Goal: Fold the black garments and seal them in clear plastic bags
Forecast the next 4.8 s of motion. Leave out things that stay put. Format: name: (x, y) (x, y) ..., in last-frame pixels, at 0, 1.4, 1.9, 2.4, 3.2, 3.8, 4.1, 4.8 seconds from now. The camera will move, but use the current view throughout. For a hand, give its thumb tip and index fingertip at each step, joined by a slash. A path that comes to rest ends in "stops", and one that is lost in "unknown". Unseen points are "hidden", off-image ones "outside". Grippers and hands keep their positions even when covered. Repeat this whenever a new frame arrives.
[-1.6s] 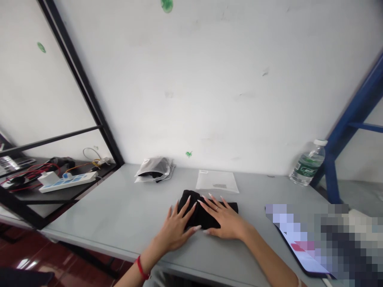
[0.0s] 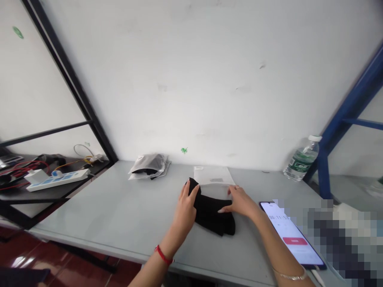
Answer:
black garment: (211, 211) (215, 211) (206, 206) (209, 200) (222, 191) (223, 182) (205, 195) (217, 187)
empty clear plastic bag: (214, 175) (214, 175) (214, 175) (214, 175) (207, 175) (205, 176) (209, 173) (200, 178)
left hand: (187, 208)/(200, 186) (241, 236)/(224, 198) (209, 237)/(208, 199) (200, 184)/(203, 177) (202, 187)/(200, 186) (198, 186)/(199, 189) (198, 186)/(200, 186) (201, 190)/(203, 190)
right hand: (221, 211)/(226, 196) (222, 196)/(213, 184) (201, 228)/(196, 197) (212, 223)/(202, 192) (237, 200)/(218, 183) (235, 194)/(220, 175) (220, 204)/(200, 189) (222, 193)/(217, 178)

